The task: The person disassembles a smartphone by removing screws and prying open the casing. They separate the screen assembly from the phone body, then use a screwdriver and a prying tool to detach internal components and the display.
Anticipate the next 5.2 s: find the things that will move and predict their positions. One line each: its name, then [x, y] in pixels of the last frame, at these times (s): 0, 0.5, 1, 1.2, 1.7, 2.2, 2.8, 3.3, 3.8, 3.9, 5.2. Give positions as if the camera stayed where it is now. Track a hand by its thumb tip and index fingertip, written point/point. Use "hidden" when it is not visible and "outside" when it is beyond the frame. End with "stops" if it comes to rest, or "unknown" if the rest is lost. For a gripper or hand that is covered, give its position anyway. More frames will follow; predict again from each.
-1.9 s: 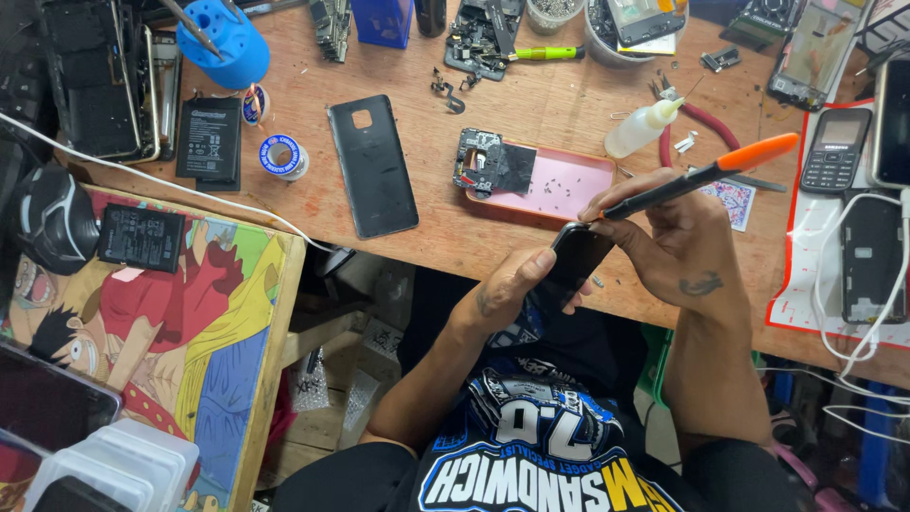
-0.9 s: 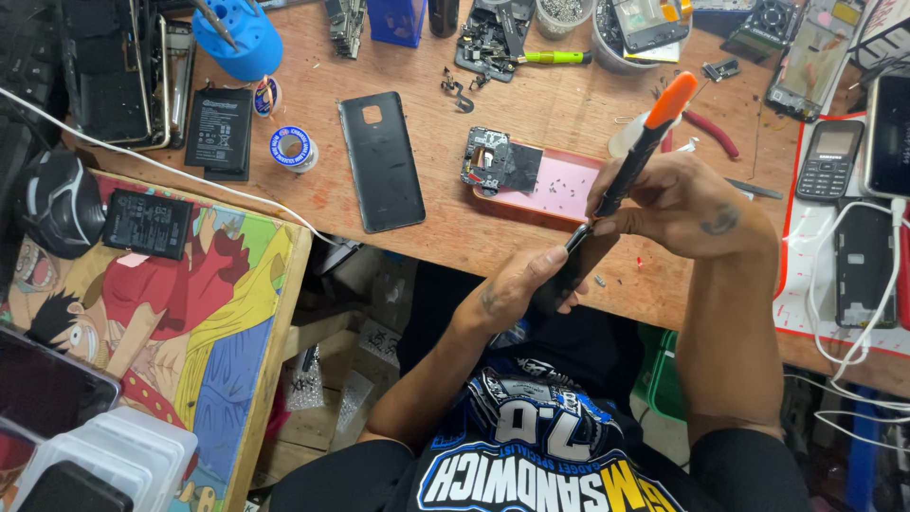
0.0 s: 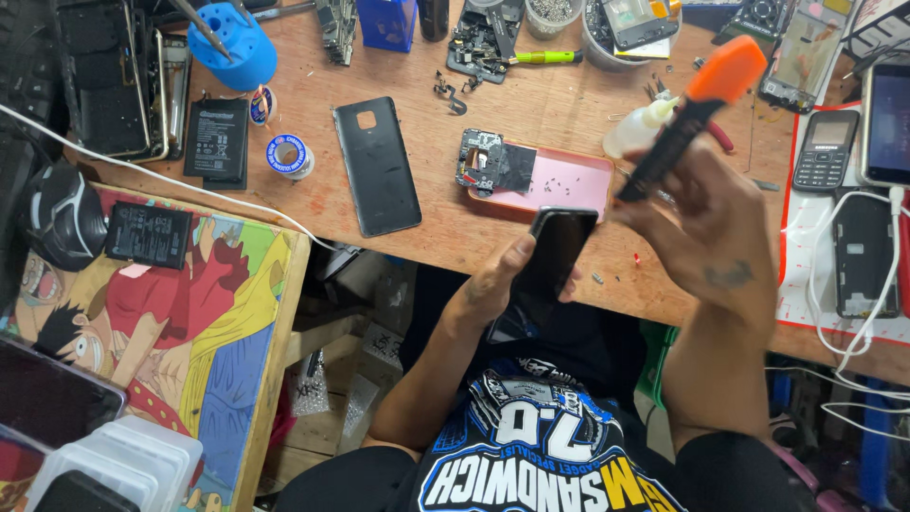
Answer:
orange and black utility knife: [682, 128] [668, 246] [679, 250] [686, 252] [711, 261] stops
smartphone body frame: [547, 266] [536, 244] [551, 224] [546, 214] [548, 208] [551, 221] [547, 228] [544, 228] [542, 227] [543, 226] [535, 222]
smartphone screen panel: [553, 266] [543, 244] [560, 225] [555, 212] [557, 205] [556, 221] stops
left hand: [526, 236]/[571, 254] [513, 210]/[562, 220] [557, 213]/[575, 199] [563, 212]/[564, 181] [560, 208]/[562, 179] [546, 201]/[563, 175] [543, 190]/[556, 172] [544, 192]/[558, 173] [530, 223]/[535, 167] [526, 228]/[517, 167] [527, 255]/[521, 226]
right hand: [621, 216]/[646, 169] [661, 300]/[669, 259] [587, 224]/[623, 160] [561, 205]/[579, 146] [566, 193]/[600, 128] [567, 181]/[578, 140] [565, 171]/[568, 147] [556, 170]/[564, 146] [558, 164]/[571, 146] [557, 166]/[570, 147] [543, 176]/[570, 150]

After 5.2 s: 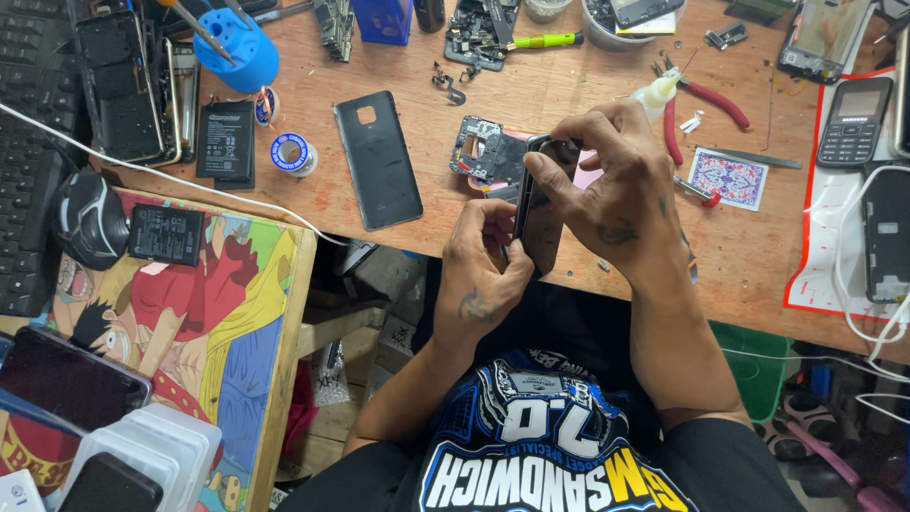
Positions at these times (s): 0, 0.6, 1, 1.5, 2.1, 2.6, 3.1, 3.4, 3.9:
smartphone screen panel: [545, 212] [544, 213] [547, 215] [544, 214] [548, 210] [560, 213] [563, 213] [564, 214] [572, 205]
left hand: [521, 242]/[514, 212] [518, 262]/[514, 203] [517, 272]/[518, 203] [513, 288]/[516, 203] [509, 260]/[509, 191] [505, 252]/[501, 192] [514, 212]/[514, 199] [514, 215]/[512, 200] [508, 209]/[507, 195]
right hand: [531, 160]/[558, 133] [536, 156]/[561, 129] [541, 157]/[565, 130] [543, 154]/[565, 125] [550, 148]/[568, 124] [566, 147]/[578, 119] [580, 144]/[575, 126] [583, 163]/[585, 137] [571, 217]/[575, 193]

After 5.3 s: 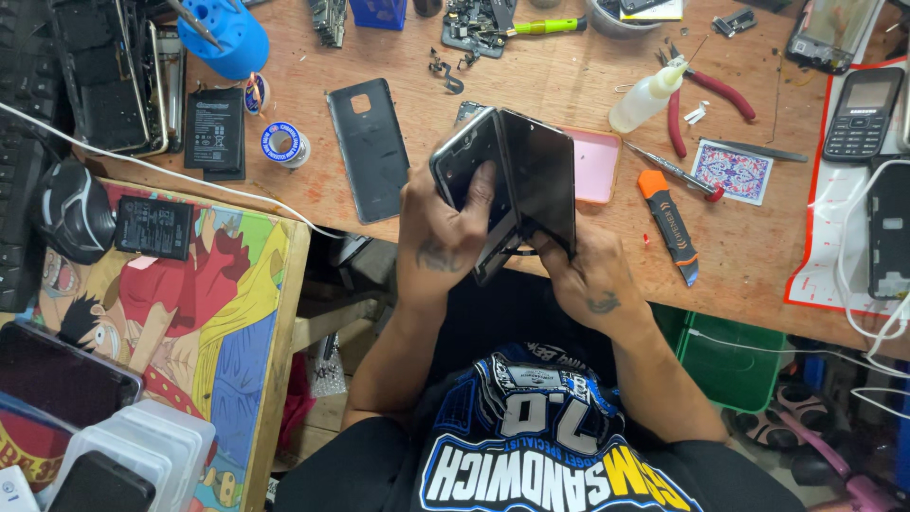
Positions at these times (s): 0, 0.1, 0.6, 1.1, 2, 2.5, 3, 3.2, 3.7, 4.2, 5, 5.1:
smartphone body frame: [481, 192] [483, 197] [493, 192] [495, 193] [479, 208] [460, 203] [462, 209] [463, 208] [448, 204] [425, 198] [442, 166] [441, 165]
smartphone screen panel: [540, 185] [542, 185] [556, 197] [555, 199] [563, 197] [605, 202] [634, 215] [632, 229] [726, 223] [813, 219] [744, 114] [737, 119]
left hand: [488, 163]/[479, 140] [488, 168]/[491, 165] [509, 182]/[510, 152] [505, 180]/[508, 151] [483, 171]/[485, 137] [441, 168]/[454, 146] [446, 183]/[449, 148] [459, 187]/[459, 147] [431, 180]/[420, 137] [400, 176]/[388, 129] [390, 133]/[404, 88] [381, 133]/[404, 89]
right hand: [543, 238]/[533, 224] [540, 241]/[532, 231] [543, 211]/[540, 211] [542, 213]/[541, 211] [542, 207]/[524, 196] [584, 211]/[565, 182] [609, 236]/[639, 159] [617, 248]/[628, 177] [736, 259]/[743, 172] [894, 236]/[837, 179] [756, 92]/[783, 52] [749, 97]/[776, 62]

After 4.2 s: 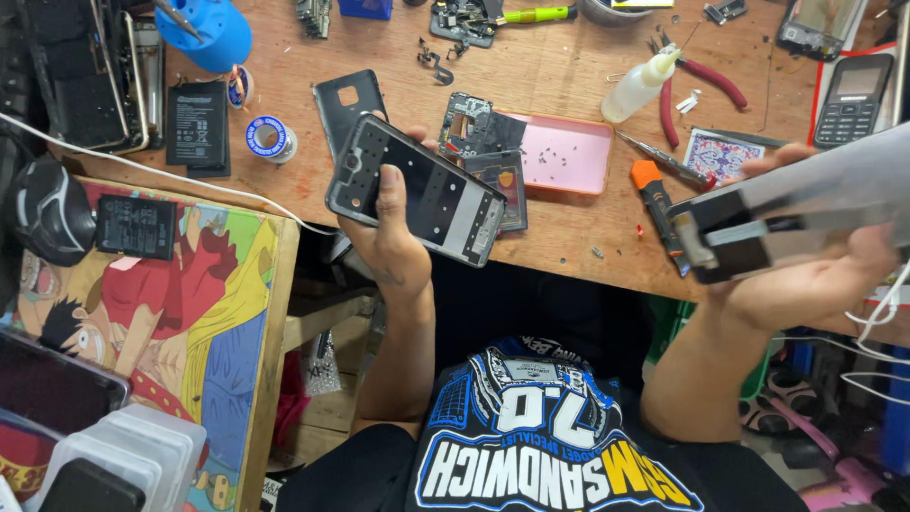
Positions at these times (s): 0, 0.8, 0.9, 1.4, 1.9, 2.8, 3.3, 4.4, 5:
smartphone body frame: [417, 191] [434, 157] [432, 157] [364, 159] [379, 152] [483, 148] [487, 154] [477, 148] [466, 145]
smartphone screen panel: [803, 206] [734, 103] [727, 109] [730, 104] [656, 97] stops
metal tweezers: [761, 141] [761, 141] [761, 141] [761, 141] [761, 141] [761, 141] [761, 141] [761, 141] [744, 128]
left hand: [391, 168]/[377, 121] [380, 124]/[393, 78] [371, 125]/[393, 79] [258, 154]/[296, 87] [256, 148]/[309, 73] [361, 147]/[421, 103] [431, 164]/[514, 129] [422, 154]/[507, 127] [414, 157]/[502, 128]
right hand: [883, 222]/[827, 166] [746, 80]/[772, 40] [738, 85]/[765, 50] [756, 88]/[779, 62] [792, 112]/[803, 102] [560, 204]/[545, 186] [605, 194]/[606, 180] [680, 139]/[720, 110] [752, 150]/[763, 145]

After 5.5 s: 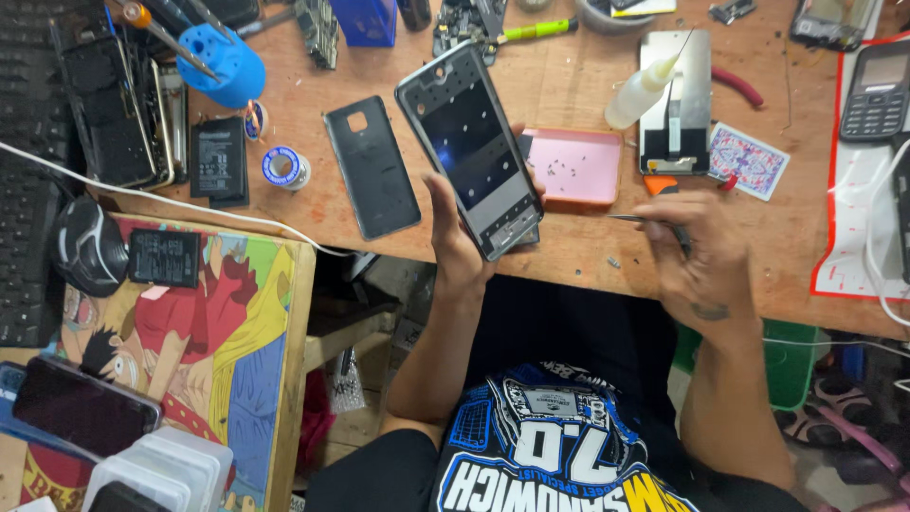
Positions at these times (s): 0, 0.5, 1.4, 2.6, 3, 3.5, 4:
smartphone body frame: [471, 149] [465, 139] [488, 139] [468, 141] [466, 144] [437, 191] [453, 214]
metal tweezers: [651, 220] [562, 196] [561, 201] [560, 209] [592, 218] [566, 202] [552, 223]
left hand: [422, 182]/[510, 132] [430, 180]/[494, 115] [453, 173]/[521, 134] [431, 169]/[505, 127] [429, 171]/[495, 132] [458, 250]/[454, 160] [491, 282]/[456, 175]
right hand: [656, 223]/[654, 210] [567, 206]/[558, 189] [561, 214]/[557, 199] [552, 219]/[548, 199] [564, 225]/[562, 198] [571, 222]/[556, 173] [550, 239]/[544, 220]

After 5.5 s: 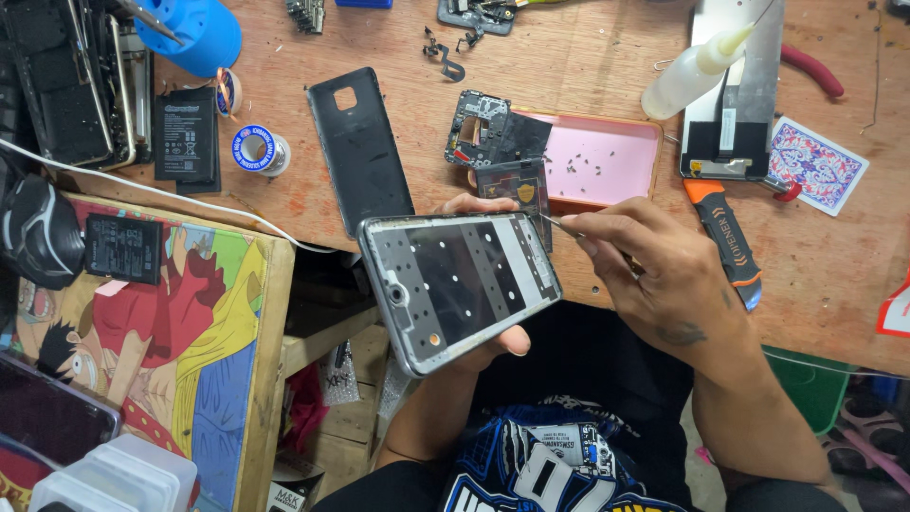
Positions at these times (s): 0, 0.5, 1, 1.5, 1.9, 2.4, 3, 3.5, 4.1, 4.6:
smartphone body frame: [459, 289] [518, 327] [491, 328] [483, 327] [460, 311] [452, 292] [449, 281] [441, 270] [429, 237] [435, 233]
metal tweezers: [583, 236] [564, 247] [562, 240] [592, 249] [590, 243] [574, 225] [590, 238] [592, 240] [587, 237] [562, 251]
left hand: [533, 350]/[480, 207] [587, 369]/[510, 241] [581, 385]/[493, 241] [564, 394]/[491, 232] [527, 386]/[477, 229] [510, 363]/[469, 199] [499, 361]/[477, 201] [484, 358]/[475, 199] [455, 330]/[468, 170] [459, 332]/[471, 170]
right hand: [587, 246]/[571, 217] [571, 269]/[559, 231] [565, 260]/[559, 230] [578, 255]/[572, 226] [576, 255]/[569, 222] [585, 236]/[571, 213] [575, 251]/[574, 228] [576, 251]/[578, 233] [583, 248]/[584, 228] [591, 254]/[558, 237]

